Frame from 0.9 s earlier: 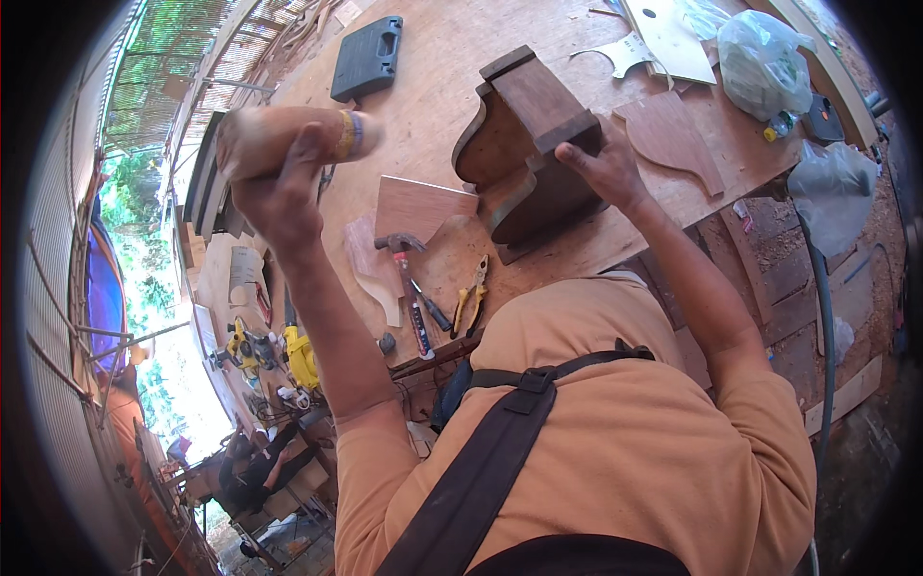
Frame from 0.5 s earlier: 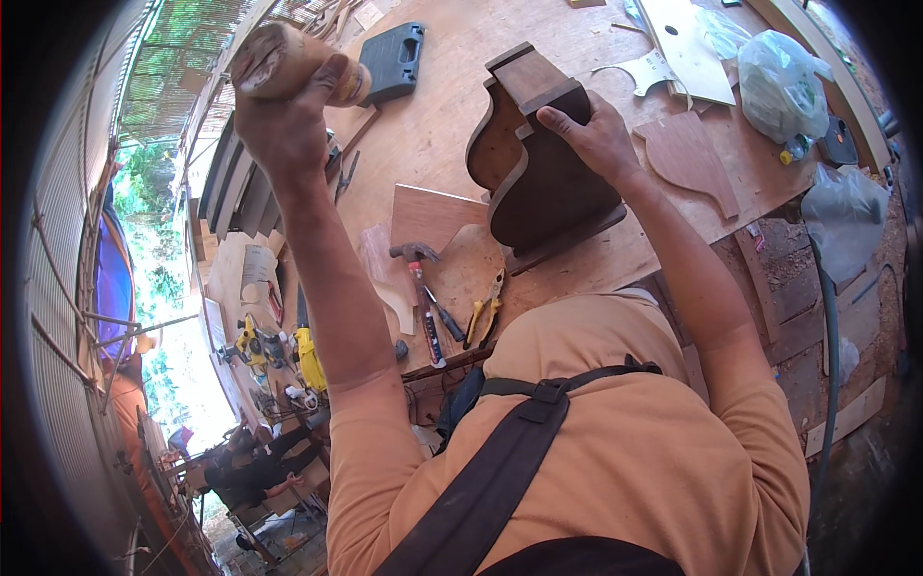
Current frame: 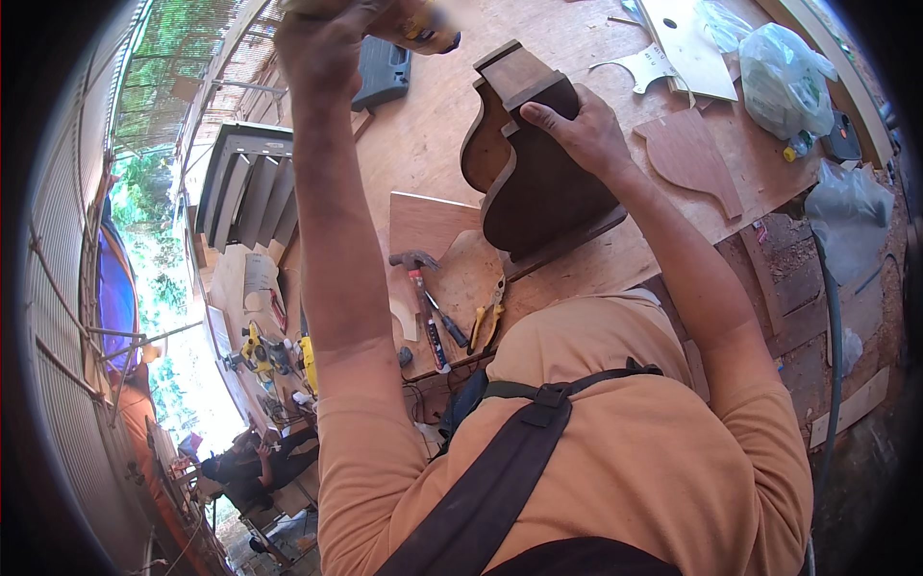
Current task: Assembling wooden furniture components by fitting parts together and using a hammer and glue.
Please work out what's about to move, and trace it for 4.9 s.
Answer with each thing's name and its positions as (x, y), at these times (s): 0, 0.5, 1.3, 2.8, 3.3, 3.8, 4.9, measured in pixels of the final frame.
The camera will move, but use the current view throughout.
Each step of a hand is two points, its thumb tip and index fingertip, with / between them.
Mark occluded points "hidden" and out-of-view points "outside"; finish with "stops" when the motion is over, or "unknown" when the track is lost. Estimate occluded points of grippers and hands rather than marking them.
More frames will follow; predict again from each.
glue bottle with blue nozzle: (389, 17) outside (460, 4) (463, 16) (452, 22) (445, 17) (470, 18)
left hand: outside outside outside outside (457, 8)/outside (451, 12)/outside outside

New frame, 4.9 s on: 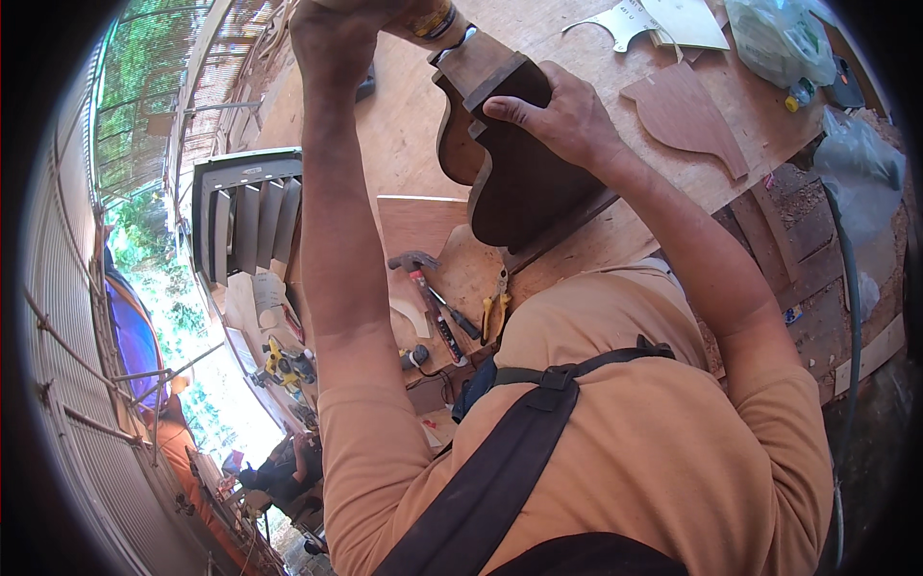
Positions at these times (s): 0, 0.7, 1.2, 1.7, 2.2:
glue bottle with blue nozzle: (404, 14) (330, 51) (359, 137) (450, 108) hidden
dark wooden furniture piece with curved sides: (519, 156) (517, 152) (545, 169) (590, 203) (591, 195)
left hand: outside (322, 49)/(298, 34) (353, 147)/(356, 130) (433, 130)/(433, 115) (421, 131)/(438, 118)
right hand: (485, 114)/(530, 91) (503, 122)/(539, 97) (602, 208)/(614, 172) (644, 259)/(659, 236) (661, 241)/(665, 221)

